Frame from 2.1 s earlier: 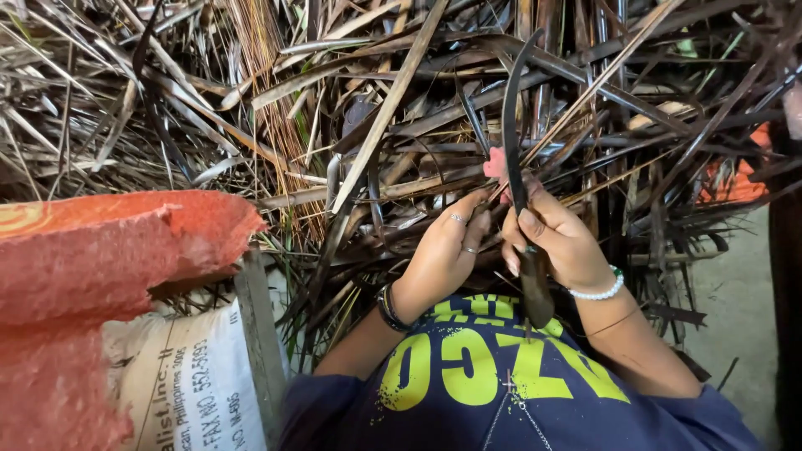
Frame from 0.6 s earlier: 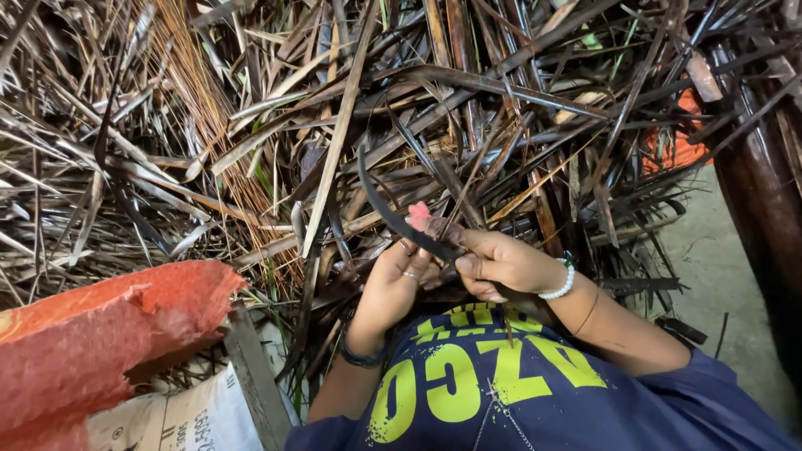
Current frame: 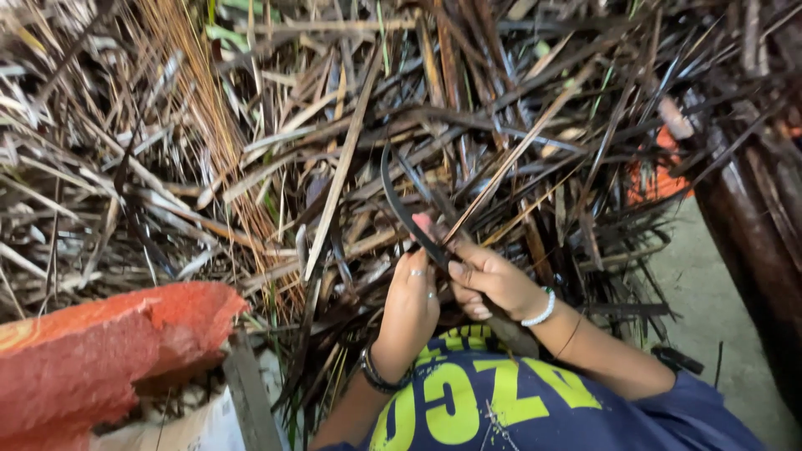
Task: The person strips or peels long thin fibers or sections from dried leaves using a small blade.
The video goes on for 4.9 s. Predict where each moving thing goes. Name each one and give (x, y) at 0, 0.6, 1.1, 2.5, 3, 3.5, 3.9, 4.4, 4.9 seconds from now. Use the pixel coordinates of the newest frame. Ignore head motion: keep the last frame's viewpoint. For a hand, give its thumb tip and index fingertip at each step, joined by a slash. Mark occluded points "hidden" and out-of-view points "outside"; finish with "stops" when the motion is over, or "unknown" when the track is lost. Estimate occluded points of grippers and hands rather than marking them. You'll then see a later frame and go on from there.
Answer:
curved sickle with wooden handle: (439, 257) (437, 251) (493, 215) (492, 205) (555, 170) (441, 259) (495, 203) (519, 193) (483, 218)
dried palm leaf with thin midrib: (514, 157) (478, 174) (482, 199) (495, 187) (506, 192) (475, 188) (496, 183) (500, 190) (489, 189)
left hand: (428, 269)/(433, 252) (422, 270)/(432, 283) (419, 278)/(433, 290) (404, 295)/(411, 290) (351, 324)/(363, 329) (406, 304)/(407, 287) (415, 307)/(416, 290) (384, 320)/(395, 323) (402, 322)/(404, 298)
right hand: (451, 263)/(432, 244) (451, 259)/(439, 257) (499, 221)/(478, 198) (505, 223)/(488, 200) (556, 180)/(551, 143) (456, 268)/(428, 247) (504, 217)/(482, 191) (521, 204)/(506, 163) (492, 235)/(477, 183)

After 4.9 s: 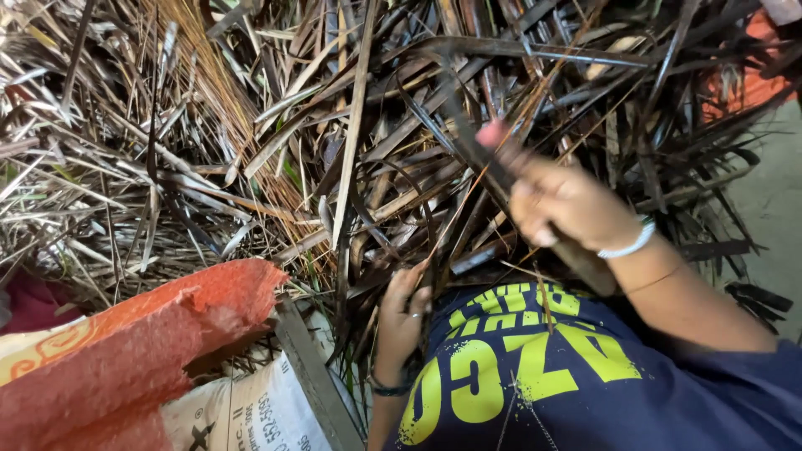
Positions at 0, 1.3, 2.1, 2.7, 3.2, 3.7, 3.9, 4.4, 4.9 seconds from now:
curved sickle with wooden handle: (499, 173) (583, 112) (557, 142) (521, 159) (506, 172) (612, 98) (700, 59) (457, 226) (643, 88)
dried palm leaf with thin midrib: (508, 135) (542, 132) (538, 130) (528, 123) (534, 106) (572, 106) (560, 137) (563, 128) (593, 104)
left hand: (426, 288)/(428, 261) (419, 308)/(434, 313) (408, 317)/(416, 305) (447, 283)/(450, 266) (456, 243)/(466, 240) (402, 270)/(412, 268) (351, 279)/(363, 277) (437, 238)/(447, 232) (416, 257)/(415, 244)
right hand: (512, 191)/(488, 132) (586, 126)/(561, 90) (567, 157)/(541, 102) (546, 173)/(523, 169) (523, 181)/(488, 171) (617, 119)/(597, 79) (701, 63)/(708, 23) (473, 235)/(442, 182) (647, 91)/(646, 68)

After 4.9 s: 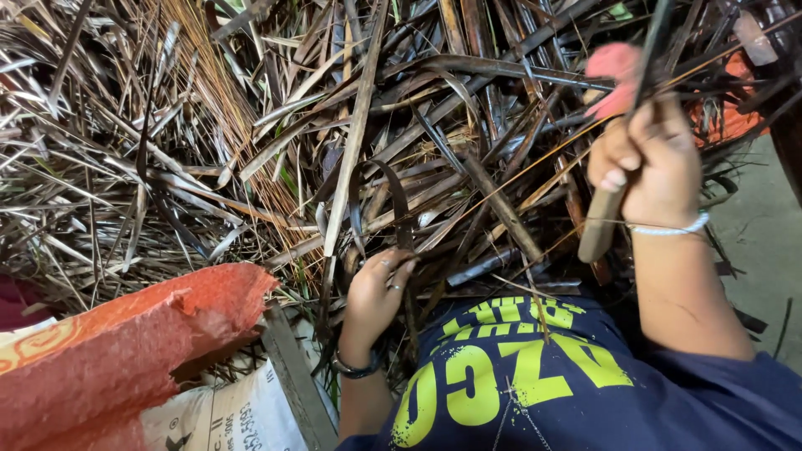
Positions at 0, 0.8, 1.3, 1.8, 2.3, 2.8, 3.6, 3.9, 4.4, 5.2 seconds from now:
curved sickle with wooden handle: (637, 113) (599, 128) (486, 209) (482, 211) (461, 241) (459, 255) (502, 186) (460, 255) (460, 258) (528, 168)
dried palm leaf with thin midrib: (589, 125) (576, 138) (584, 108) (578, 126) (557, 134) (489, 114) (517, 132) (511, 135) (502, 133) (520, 154)
left hand: (410, 266)/(410, 253) (416, 275)/(414, 253) (439, 265)/(438, 244) (434, 255)/(436, 248) (451, 250)/(458, 264) (434, 249)/(447, 262) (425, 276)/(440, 294) (431, 277)/(443, 297) (427, 281)/(437, 302) (393, 310)/(398, 327)
right hand: (640, 116)/(639, 95) (603, 133)/(588, 126) (496, 211)/(485, 222) (495, 216)/(477, 226) (481, 243)/(461, 248) (476, 262)/(447, 248) (519, 200)/(487, 168) (484, 260)/(453, 246) (480, 267)/(446, 251) (540, 183)/(509, 167)

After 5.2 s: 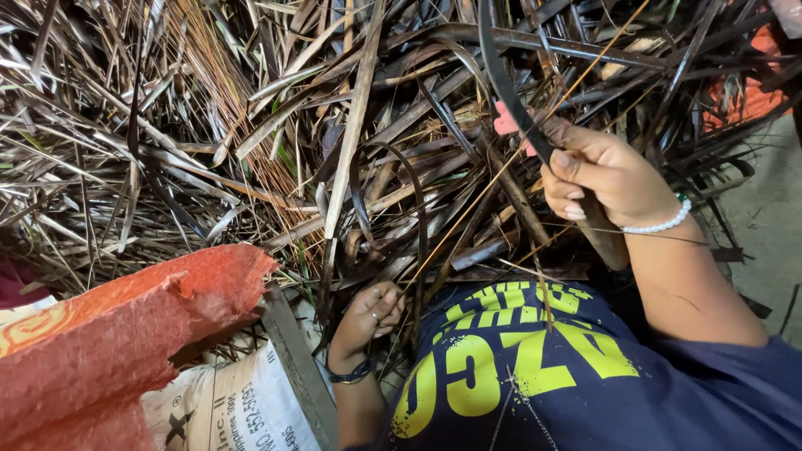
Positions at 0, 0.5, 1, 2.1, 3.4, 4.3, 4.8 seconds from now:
curved sickle with wooden handle: (541, 147) (563, 135) (570, 134) (616, 107) (668, 79) (795, 52) (717, 37)
dried palm leaf with thin midrib: (533, 132) (538, 131) (539, 133) (553, 127) (562, 135) (566, 148) (540, 127)
left hand: (394, 293)/(399, 310) (409, 288)/(401, 280) (401, 280)/(395, 278) (393, 295)/(378, 280) (336, 318)/(347, 323) (299, 344)/(305, 343) (341, 250)/(342, 239)
right hand: (554, 163)/(521, 145) (569, 145)/(537, 114) (572, 146)/(549, 92) (616, 117)/(605, 98) (667, 75)/(648, 27) outside (715, 58)/(706, 91)

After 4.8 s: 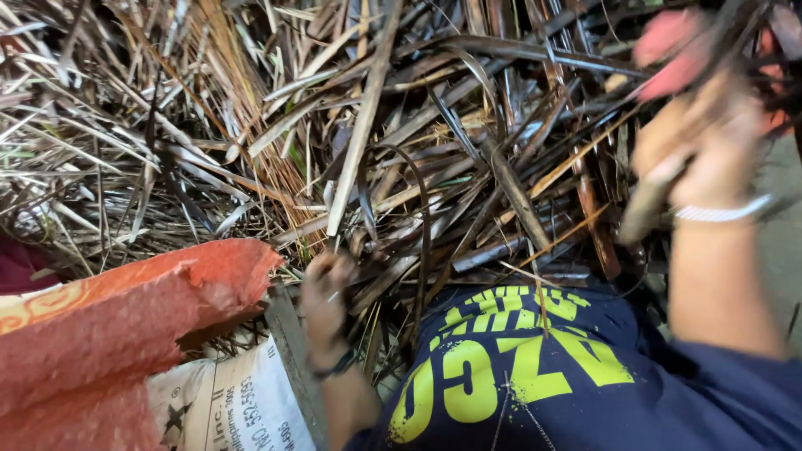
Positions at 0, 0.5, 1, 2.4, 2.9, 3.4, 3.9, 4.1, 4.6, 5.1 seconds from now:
curved sickle with wooden handle: (708, 81) (543, 202) (540, 198) (660, 109) (486, 212) (486, 222) (486, 221) (525, 172) (598, 143) (572, 143)
dried palm leaf with thin midrib: (539, 157) (283, 181) (336, 225) (499, 155) (527, 157) (527, 154) (531, 159) (514, 177) (451, 200) (397, 181)
left hand: (341, 267)/(343, 257) (449, 175)/(442, 171) (492, 197)/(490, 191) (425, 228)/(438, 217) (449, 235)/(461, 220) (452, 229)/(465, 237) (455, 231)/(462, 232) (455, 233)/(463, 222) (422, 209)/(418, 201) (462, 242)/(443, 195)
right hand: (706, 102)/(698, 132) (547, 226)/(525, 212) (545, 229)/(516, 211) (654, 108)/(660, 125) (502, 225)/(476, 208) (510, 232)/(482, 201) (505, 228)/(476, 179) (526, 202)/(499, 191) (600, 145)/(610, 152) (572, 145)/(567, 136)

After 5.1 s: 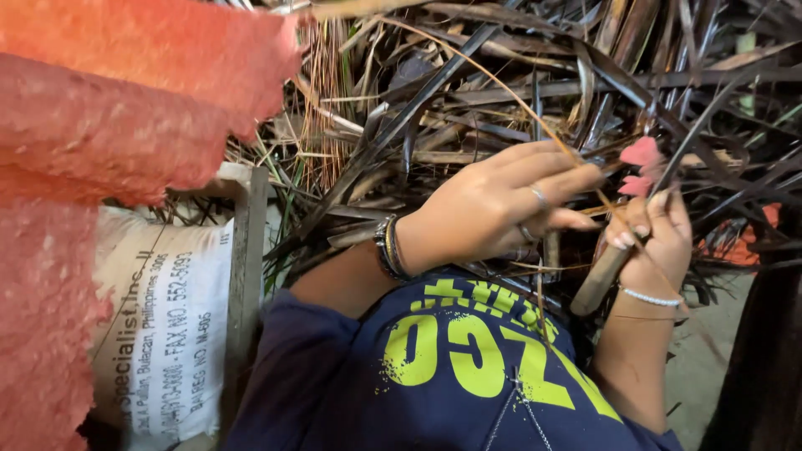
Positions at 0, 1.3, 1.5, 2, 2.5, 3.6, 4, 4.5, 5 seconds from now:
curved sickle with wooden handle: (658, 190) (657, 199) (685, 211) (783, 259) (782, 275) (788, 251) outside outside (756, 214)
dried palm leaf with thin midrib: (551, 135) outside (322, 6) hidden hidden hidden hidden hidden hidden
long brown dried palm leaf: hidden (668, 5) (668, 5) (668, 5) (668, 5) (668, 5) (668, 5) outside outside
left hand: (578, 228)/(595, 173) (340, 97)/(351, 44) (303, 119)/(305, 80) (341, 94)/(346, 74) (310, 111)/(299, 117) (584, 160)/(554, 162) (597, 106)/(574, 93) (596, 8)/(608, 3) (528, 59)/(528, 10)
right hand: (655, 193)/(658, 182) (659, 205)/(651, 203) (688, 212)/(678, 204) (801, 256)/(795, 260) outside/(773, 302) (796, 255)/(788, 262) outside outside (747, 220)/(730, 210)

